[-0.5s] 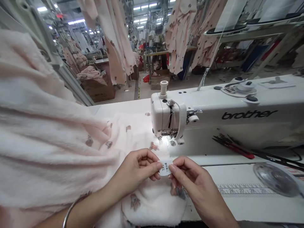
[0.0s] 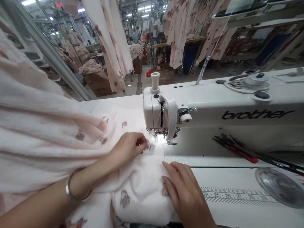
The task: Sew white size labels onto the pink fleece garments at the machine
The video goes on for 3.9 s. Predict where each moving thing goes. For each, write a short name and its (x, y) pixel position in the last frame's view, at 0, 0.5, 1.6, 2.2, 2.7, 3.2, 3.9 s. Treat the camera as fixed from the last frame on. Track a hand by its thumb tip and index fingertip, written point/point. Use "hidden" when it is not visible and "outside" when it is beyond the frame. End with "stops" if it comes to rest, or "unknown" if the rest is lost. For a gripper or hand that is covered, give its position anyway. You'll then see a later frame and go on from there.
pink fleece garment with bear print: (95, 155) (100, 151) (99, 151) (97, 152) (98, 151) (97, 148) (96, 148)
white size label: (150, 149) (158, 150) (157, 149) (158, 150) (158, 150) (155, 143) (154, 143)
left hand: (147, 145)/(144, 149) (156, 146)/(154, 151) (149, 152)/(153, 149) (152, 168)/(159, 155) (151, 167)/(160, 155) (148, 159)/(155, 151) (147, 158)/(154, 147)
right hand: (169, 177)/(164, 166) (164, 164)/(163, 155) (164, 165)/(162, 153) (164, 165)/(162, 154) (166, 164)/(164, 153) (170, 147)/(162, 139) (164, 164)/(157, 146)

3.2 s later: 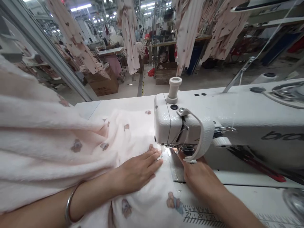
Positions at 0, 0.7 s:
right hand: (180, 159)/(170, 149) (173, 178)/(165, 156)

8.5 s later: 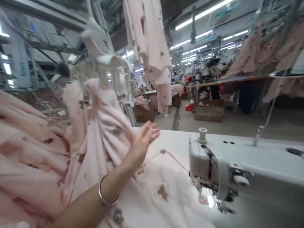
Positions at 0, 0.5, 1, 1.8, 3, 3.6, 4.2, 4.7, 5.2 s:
pink fleece garment with bear print: (133, 184) (133, 184) (133, 184) (140, 180) (141, 182) (140, 185) (142, 183) (140, 177) (139, 177)
white size label: hidden hidden outside (190, 208) (202, 215) (201, 216) (203, 217) (197, 201) (194, 195)
left hand: (154, 133)/(154, 126) (134, 107)/(126, 107) outside/(192, 226) (193, 203)/(187, 206) (197, 210)/(194, 214) outside/(201, 225) outside/(202, 226) (185, 223)/(197, 208) (183, 215)/(195, 203)

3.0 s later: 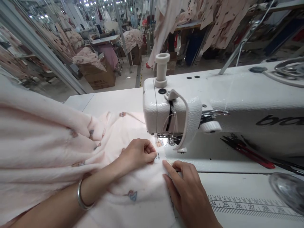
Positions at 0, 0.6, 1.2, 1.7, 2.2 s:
white size label: (160, 156) (159, 157) (160, 157) (156, 147) (153, 143)
left hand: (156, 154)/(154, 157) (151, 183)/(159, 164) (150, 181)/(160, 164) (147, 169)/(156, 152) (144, 165)/(154, 150)
right hand: (169, 177)/(165, 162) (167, 176)/(164, 161) (174, 162)/(167, 155) (175, 164)/(161, 148) (173, 162)/(158, 147)

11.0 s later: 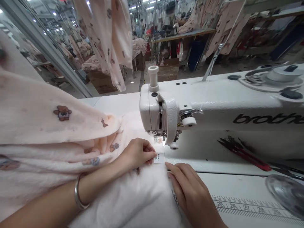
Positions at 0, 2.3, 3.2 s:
pink fleece garment with bear print: (90, 158) (92, 150) (92, 148)
white size label: (159, 158) (155, 144) (155, 141)
left hand: (157, 154)/(154, 157) (145, 164)/(154, 149) (144, 160)/(154, 147)
right hand: (175, 174)/(166, 164) (174, 152)/(161, 144) (172, 159)/(158, 147)

